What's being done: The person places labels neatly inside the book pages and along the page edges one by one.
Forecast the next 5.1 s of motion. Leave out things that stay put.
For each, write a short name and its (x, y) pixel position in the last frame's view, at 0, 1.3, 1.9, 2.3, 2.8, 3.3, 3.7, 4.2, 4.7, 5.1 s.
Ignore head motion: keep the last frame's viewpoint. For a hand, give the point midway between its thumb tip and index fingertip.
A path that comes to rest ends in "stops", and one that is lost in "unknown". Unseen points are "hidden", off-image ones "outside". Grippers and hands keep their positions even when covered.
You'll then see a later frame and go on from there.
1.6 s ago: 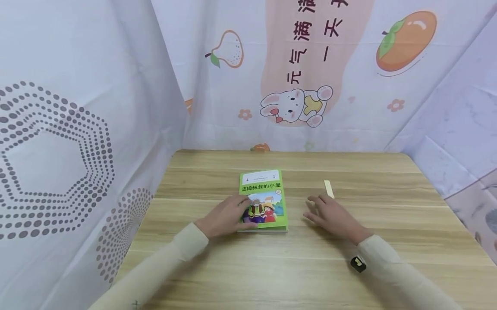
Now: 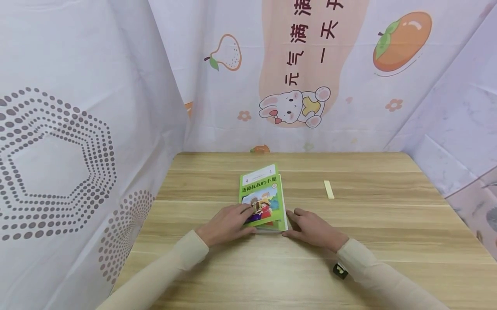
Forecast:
green-covered paperback book: (262, 201) (250, 196) (243, 198) stops
left hand: (255, 222) (227, 211) (230, 209) (235, 209) (234, 213) stops
right hand: (283, 226) (285, 225) (285, 225) (284, 225) (284, 225) (284, 225) (285, 225) (284, 225) (304, 213) (326, 199)

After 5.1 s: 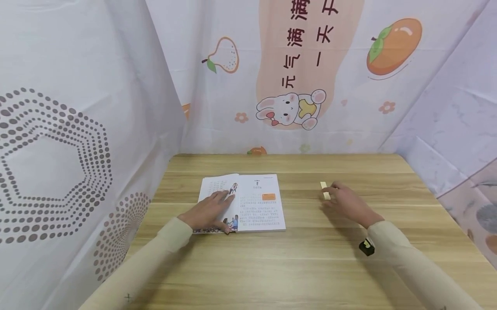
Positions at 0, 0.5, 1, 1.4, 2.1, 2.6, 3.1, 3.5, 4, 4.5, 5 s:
yellow sticky label strip: (325, 190) (325, 190) (325, 190) (325, 190) (324, 189) (324, 189) (323, 188) (323, 187) (324, 184) (326, 181) (326, 176)
right hand: (322, 200) (326, 201) (326, 199) (326, 196) (325, 190) (326, 189) (325, 185) (327, 183) (329, 182) (330, 181) (328, 174)

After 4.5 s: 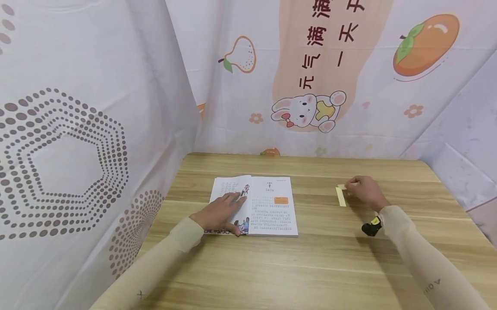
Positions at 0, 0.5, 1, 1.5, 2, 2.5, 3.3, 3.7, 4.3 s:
yellow sticky label strip: (342, 187) (343, 181) (319, 179) (298, 181) (287, 185) (286, 186) (286, 186) (287, 186) (293, 185)
right hand: (347, 187) (345, 180) (321, 181) (301, 183) (290, 184) (287, 188) (287, 188) (288, 189) (306, 189)

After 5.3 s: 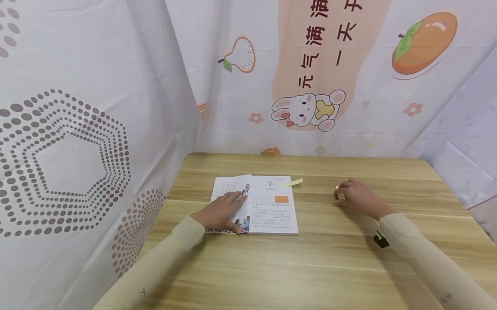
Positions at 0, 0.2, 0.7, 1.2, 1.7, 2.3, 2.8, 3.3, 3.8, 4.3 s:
right hand: (335, 202) (338, 203) (342, 201) (343, 198) (343, 194) (345, 194) (341, 192) (341, 192) (344, 193) (340, 191)

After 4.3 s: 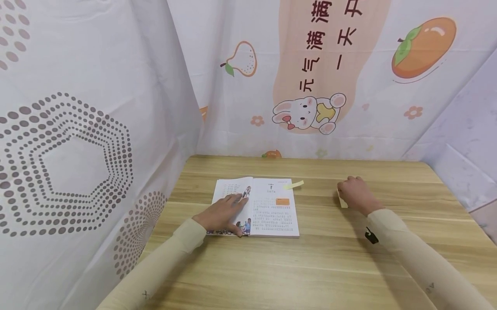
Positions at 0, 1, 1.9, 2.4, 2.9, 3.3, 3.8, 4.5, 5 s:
yellow sticky label strip: (342, 197) (341, 195) (343, 186) (322, 188) (303, 194) (298, 193) (288, 199) stops
right hand: (341, 194) (344, 190) (348, 185) (323, 190) (304, 195) (297, 198) (290, 200) (288, 202) (288, 204)

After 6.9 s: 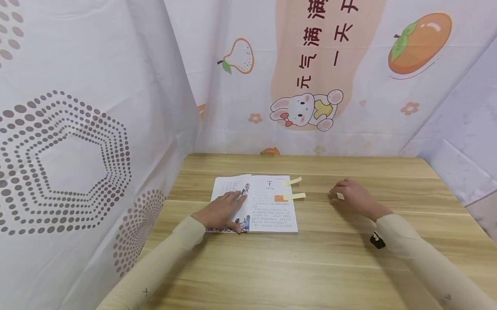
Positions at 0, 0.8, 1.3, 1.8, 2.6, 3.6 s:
right hand: (331, 199) (343, 200) (340, 196) (340, 193) (342, 194) (340, 190)

